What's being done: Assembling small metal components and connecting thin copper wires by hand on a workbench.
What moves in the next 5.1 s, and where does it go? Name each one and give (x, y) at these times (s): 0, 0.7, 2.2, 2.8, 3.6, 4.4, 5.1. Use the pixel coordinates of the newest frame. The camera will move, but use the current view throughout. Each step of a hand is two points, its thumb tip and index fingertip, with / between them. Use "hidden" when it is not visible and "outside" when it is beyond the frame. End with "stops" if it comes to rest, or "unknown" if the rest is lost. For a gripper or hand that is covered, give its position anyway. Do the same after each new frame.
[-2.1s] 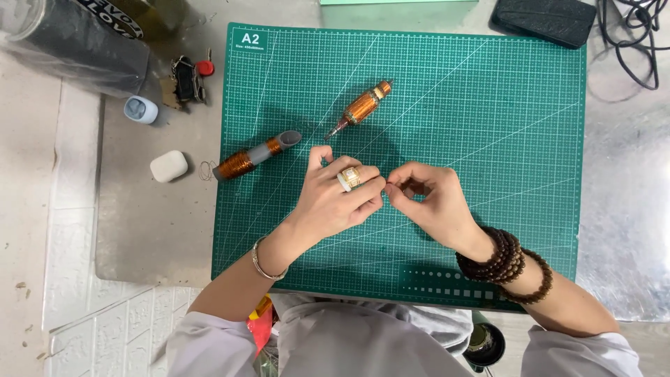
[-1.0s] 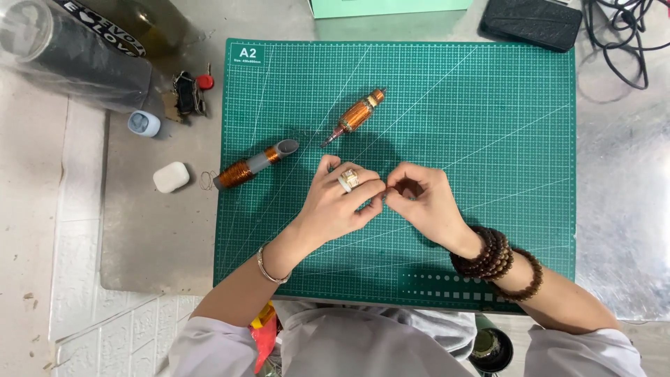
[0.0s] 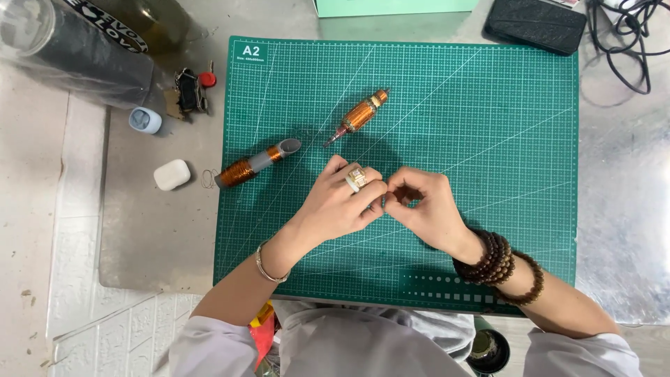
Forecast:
left hand: (376, 190)/(381, 196) (379, 203)/(378, 206) (379, 193)/(384, 193) (380, 194)/(387, 195) (377, 184)/(384, 188) (377, 186)/(380, 188) (384, 197)/(388, 200)
right hand: (387, 196)/(385, 199) (387, 205)/(381, 205) (391, 195)/(381, 194) (393, 195)/(383, 195) (393, 190)/(382, 187) (388, 192)/(381, 186) (392, 204)/(389, 199)

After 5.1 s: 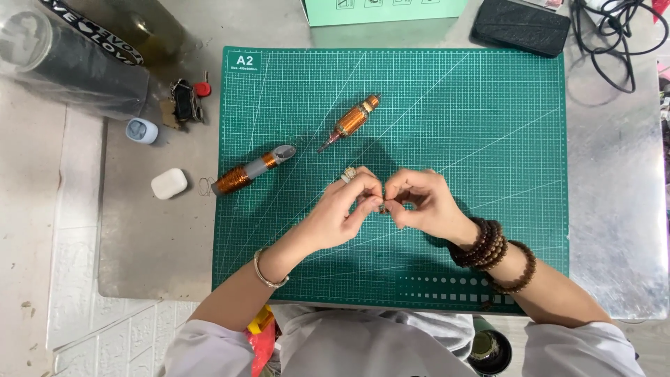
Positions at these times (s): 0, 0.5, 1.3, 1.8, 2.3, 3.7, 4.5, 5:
small copper coil with thin wire lead: (382, 208) (383, 208) (376, 221) (373, 228) hidden (380, 189) (378, 195) (369, 169)
left hand: (377, 199)/(381, 202) (373, 192)/(379, 195) (376, 195)/(382, 200) (379, 202)/(382, 205) (373, 201)/(381, 205) (371, 210)/(376, 211) (373, 203)/(372, 202) (368, 193)/(371, 193)
right hand: (385, 206)/(382, 201) (381, 201)/(375, 192) (385, 202)/(381, 199) (389, 206)/(384, 204) (389, 207)/(387, 207) (382, 200)/(379, 207) (382, 198)/(377, 197) (389, 189)/(384, 183)

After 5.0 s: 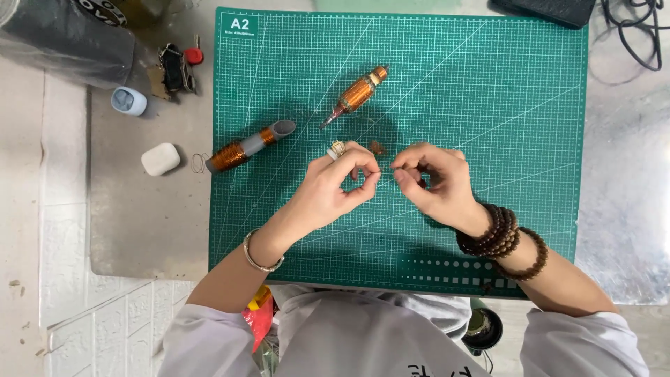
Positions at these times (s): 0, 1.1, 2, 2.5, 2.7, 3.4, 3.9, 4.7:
small copper coil with thin wire lead: (376, 149) (383, 154) (393, 147) (391, 174) (391, 161) (387, 151) (388, 145) (391, 154)
right hand: (396, 170)/(392, 164) (392, 184)/(383, 182) (402, 167)/(401, 170) (395, 173)/(393, 179) (393, 172)/(392, 180) (390, 175)/(390, 173) (388, 174)/(382, 175) (400, 175)/(395, 177)

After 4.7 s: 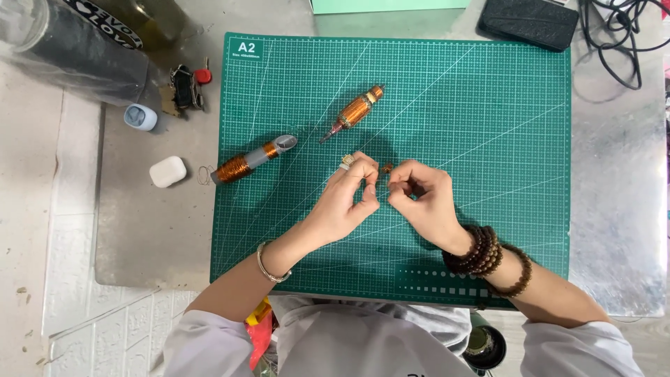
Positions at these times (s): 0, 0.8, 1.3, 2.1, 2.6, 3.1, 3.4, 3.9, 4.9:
small copper coil with thin wire lead: (386, 168) (386, 168) (381, 156) (372, 163) (362, 168) (351, 173) (345, 176) (340, 172) (364, 188)
left hand: (369, 189)/(369, 192) (372, 194)/(371, 196) (361, 184)/(360, 188) (380, 181)/(385, 179) (373, 178)/(377, 176) (366, 173)/(372, 174) (366, 173)/(371, 171) (363, 174)/(365, 175) (375, 191)/(378, 189)
right hand: (395, 187)/(390, 189) (391, 180)/(395, 189) (410, 167)/(407, 182) (421, 167)/(420, 183) (428, 162)/(433, 178) (437, 150)/(445, 167) (445, 144)/(446, 159) (427, 150)/(423, 167) (389, 185)/(385, 193)

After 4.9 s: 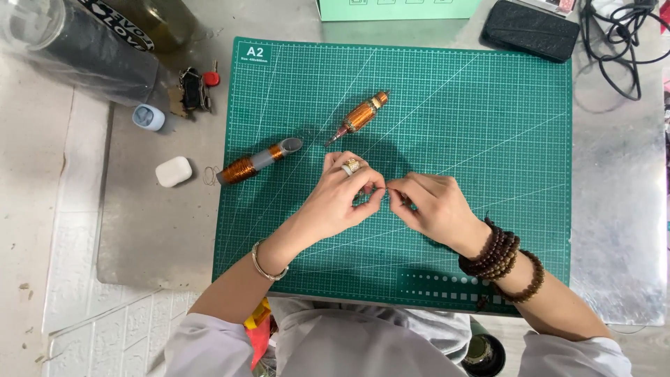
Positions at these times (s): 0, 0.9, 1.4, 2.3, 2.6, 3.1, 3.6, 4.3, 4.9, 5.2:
small copper coil with thin wire lead: (368, 190) (363, 197) (360, 201) (358, 192) (357, 187) (353, 190) (361, 198) (363, 192) hidden hidden
right hand: (394, 187)/(390, 195) (389, 192)/(390, 192) (393, 184)/(387, 192) (389, 190)/(385, 189) (387, 189)/(383, 190) (395, 190)/(393, 193) (396, 198)/(395, 201) (394, 191)/(385, 196) (391, 188)/(389, 184) (387, 184)/(382, 181)

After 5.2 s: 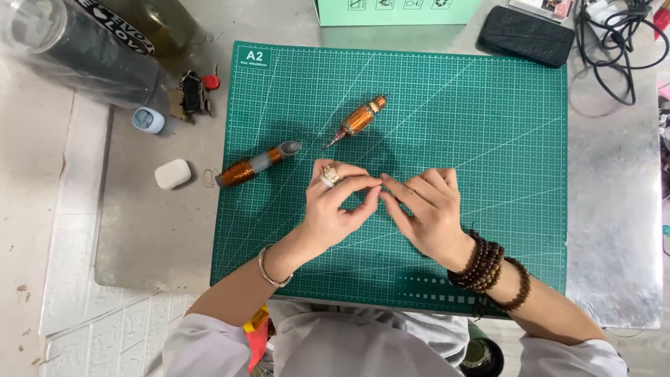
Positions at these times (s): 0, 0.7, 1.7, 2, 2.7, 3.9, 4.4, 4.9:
small copper coil with thin wire lead: hidden hidden hidden hidden (347, 193) (390, 210) (376, 200) (364, 191)
left hand: (375, 184)/(380, 183) (380, 185)/(389, 186) (376, 191)/(382, 192) (372, 200)/(372, 200) (365, 204)/(357, 214) (380, 200)/(383, 196) (382, 198)/(384, 202) (377, 194)/(381, 197)
right hand: (386, 187)/(381, 184) (386, 185)/(380, 184) (393, 189)/(390, 203) (393, 190)/(397, 211) (407, 184)/(407, 211) (387, 199)/(381, 200) (394, 194)/(379, 191) (390, 194)/(389, 195)

